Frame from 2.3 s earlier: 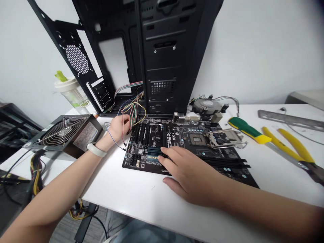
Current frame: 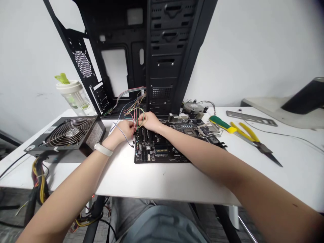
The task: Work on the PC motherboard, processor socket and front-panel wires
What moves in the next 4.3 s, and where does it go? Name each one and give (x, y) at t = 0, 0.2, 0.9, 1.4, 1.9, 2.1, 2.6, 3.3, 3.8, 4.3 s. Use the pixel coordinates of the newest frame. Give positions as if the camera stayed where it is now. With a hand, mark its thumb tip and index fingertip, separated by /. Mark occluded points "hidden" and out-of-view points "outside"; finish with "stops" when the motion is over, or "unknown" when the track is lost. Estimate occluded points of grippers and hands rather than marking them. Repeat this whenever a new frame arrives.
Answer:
left hand: (133, 128)/(134, 133) (133, 129)/(135, 133) (135, 126)/(135, 128) stops

